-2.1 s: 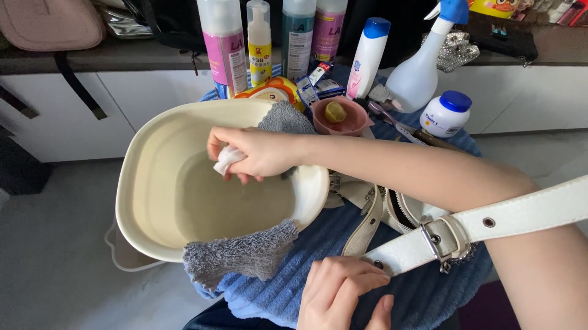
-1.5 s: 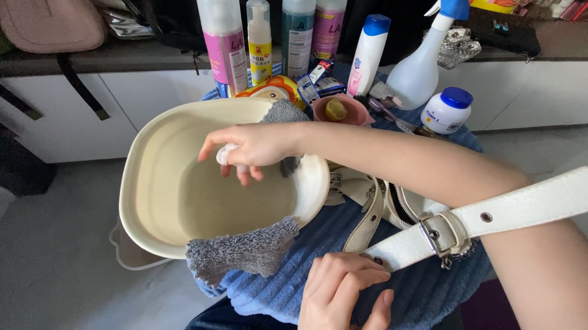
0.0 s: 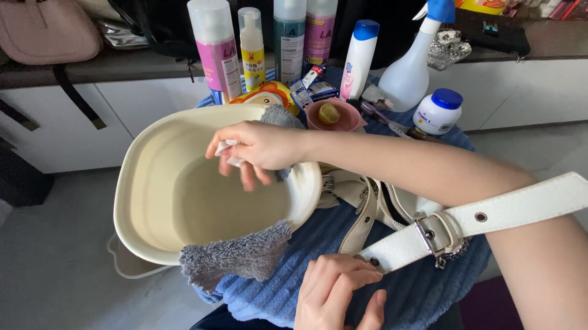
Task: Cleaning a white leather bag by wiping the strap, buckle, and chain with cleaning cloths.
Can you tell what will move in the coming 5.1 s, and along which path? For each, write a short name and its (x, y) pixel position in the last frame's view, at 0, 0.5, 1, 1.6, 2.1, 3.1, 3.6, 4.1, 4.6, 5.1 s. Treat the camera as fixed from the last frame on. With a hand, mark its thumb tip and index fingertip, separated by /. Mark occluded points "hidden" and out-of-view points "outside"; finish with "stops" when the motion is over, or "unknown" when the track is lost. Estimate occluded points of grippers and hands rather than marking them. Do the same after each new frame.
white leather bag with chain: (384, 205) (382, 206) (382, 207) (386, 206) (398, 210) (480, 245) (430, 209) (409, 194) (442, 183) (427, 213)
small white cleaning wipe: (230, 152) hidden hidden hidden hidden (544, 203) (543, 158) (511, 251) (566, 178) (515, 153)
left hand: (384, 287)/(378, 279) (383, 284)/(376, 274) (382, 286)/(376, 275) (383, 286)/(379, 275) (389, 289)/(383, 274) (495, 239)/(533, 195) (370, 214)/(371, 192) (353, 163)/(357, 152) (400, 155)/(391, 149) (424, 219)/(389, 153)
right hand: (225, 149)/(214, 162) (210, 134)/(256, 147) (212, 139)/(254, 159) (201, 130)/(245, 151) (213, 126)/(251, 146) (503, 221)/(517, 195) (508, 155)/(514, 154) (473, 234)/(504, 219) (520, 167)/(534, 161) (478, 153)/(478, 139)

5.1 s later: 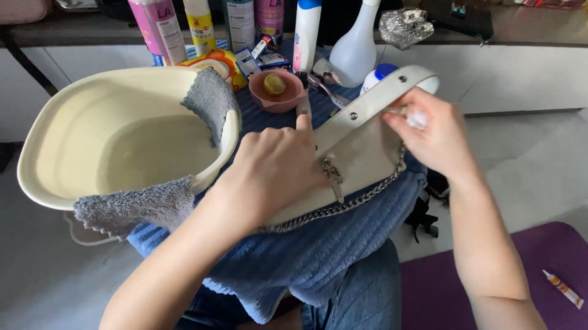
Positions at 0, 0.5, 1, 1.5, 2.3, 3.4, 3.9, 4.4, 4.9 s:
white leather bag with chain: (335, 174) (309, 179) (300, 168) (302, 179) (300, 187) (295, 173) (295, 176) (298, 170) (300, 168)
small white cleaning wipe: (416, 118) (381, 109) (377, 105) (376, 110) (371, 113) (345, 149) (328, 154) (340, 129) (345, 158)
left hand: (328, 178)/(302, 115) (297, 170)/(298, 110) (290, 121)/(299, 107) (317, 135)/(306, 118) (316, 137)/(310, 132) (317, 120)/(302, 139) (318, 123)/(301, 143) (316, 119)/(299, 138) (314, 120)/(300, 140)
right hand: (386, 118)/(386, 105) (355, 102)/(363, 98) (363, 93)/(366, 91) (357, 99)/(362, 97) (350, 102)/(352, 98) (331, 152)/(339, 138) (312, 153)/(315, 146) (331, 127)/(328, 118) (325, 151)/(326, 149)

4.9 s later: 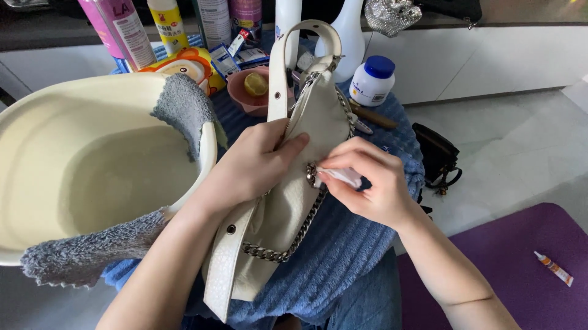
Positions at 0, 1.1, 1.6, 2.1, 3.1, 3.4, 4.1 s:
small white cleaning wipe: (341, 176) (319, 166) (320, 174) (318, 178) (317, 176) (339, 160) (315, 171)
left hand: (303, 133)/(288, 155) (304, 131)/(290, 155) (302, 132)/(288, 154) (302, 136)/(289, 158) (301, 132)/(294, 162) (310, 150)/(295, 163) (296, 136)/(297, 162)
right hand: (318, 169)/(319, 167) (327, 173)/(321, 172) (331, 178)/(328, 182) (325, 186)/(319, 191) (320, 170)/(310, 173) (344, 160)/(335, 154) (326, 170)/(314, 173)

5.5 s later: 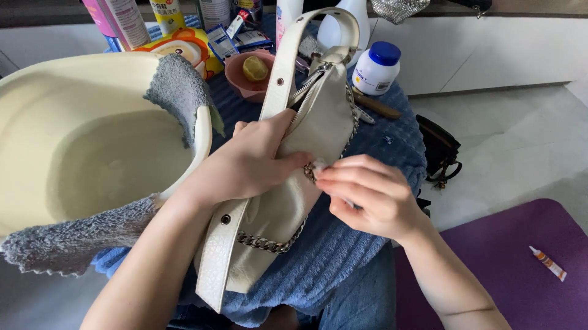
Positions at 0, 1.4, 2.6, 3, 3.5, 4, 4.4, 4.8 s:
small white cleaning wipe: (321, 169) (352, 183) (326, 178) (342, 184) (339, 180) (340, 180) (343, 179) (346, 185)
right hand: (324, 181)/(317, 186) (353, 178)/(344, 181) (313, 182)/(312, 175) (329, 187)/(329, 178) (320, 185)/(334, 175) (319, 180)/(331, 170) (316, 179)/(325, 170) (329, 190)/(332, 172)

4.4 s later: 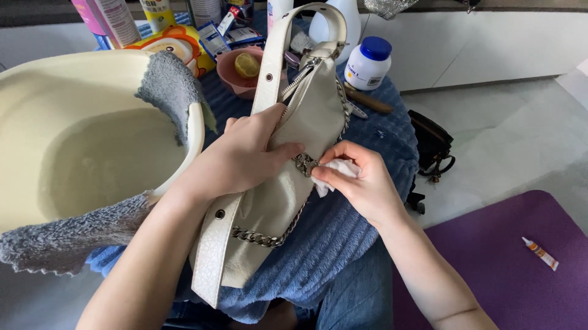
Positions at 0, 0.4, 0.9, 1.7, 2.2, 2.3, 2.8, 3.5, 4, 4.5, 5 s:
small white cleaning wipe: (336, 174) (340, 180) (336, 177) (336, 179) (308, 165) (305, 165) (302, 156) (325, 165) (317, 177) (320, 172) (353, 133)
left hand: (296, 148)/(288, 136) (296, 149)/(288, 135) (295, 146)/(285, 133) (299, 148)/(288, 135) (295, 148)/(286, 137) (294, 145)/(285, 139) (296, 145)/(285, 147) (296, 143)/(287, 155) (296, 138)/(285, 152) (300, 140)/(288, 154) (305, 155)/(285, 148)
right hand: (310, 175)/(318, 166) (323, 185)/(326, 167) (337, 181)/(325, 173) (327, 180)/(324, 173) (297, 175)/(297, 162) (297, 178)/(293, 164) (309, 172)/(300, 169) (302, 156)/(303, 156) (297, 180)/(294, 169) (294, 176)/(303, 170) (335, 126)/(342, 111)

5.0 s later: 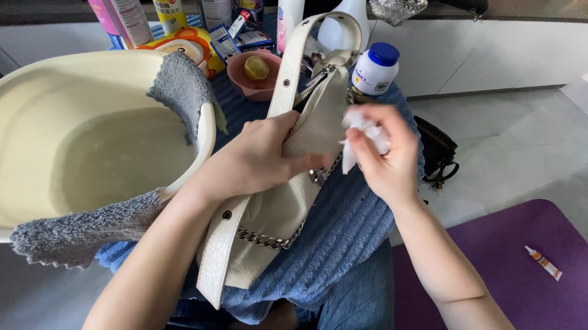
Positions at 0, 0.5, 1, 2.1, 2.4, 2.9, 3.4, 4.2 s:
small white cleaning wipe: (363, 138) (316, 171) (315, 168) (339, 184) (313, 170) hidden hidden (327, 167)
left hand: (314, 157)/(295, 151) (312, 159)/(297, 148) (308, 158)/(297, 148) (308, 155)/(291, 159) (306, 154)/(289, 160) (306, 154)/(291, 161) (311, 152)/(298, 163) (300, 144)/(290, 158)
right hand: (345, 130)/(352, 115) (320, 172)/(312, 163) (318, 174)/(320, 168) (315, 172)/(312, 170) (319, 175)/(313, 175) (321, 175)/(309, 173) (330, 174)/(313, 172) (326, 176)/(319, 177)

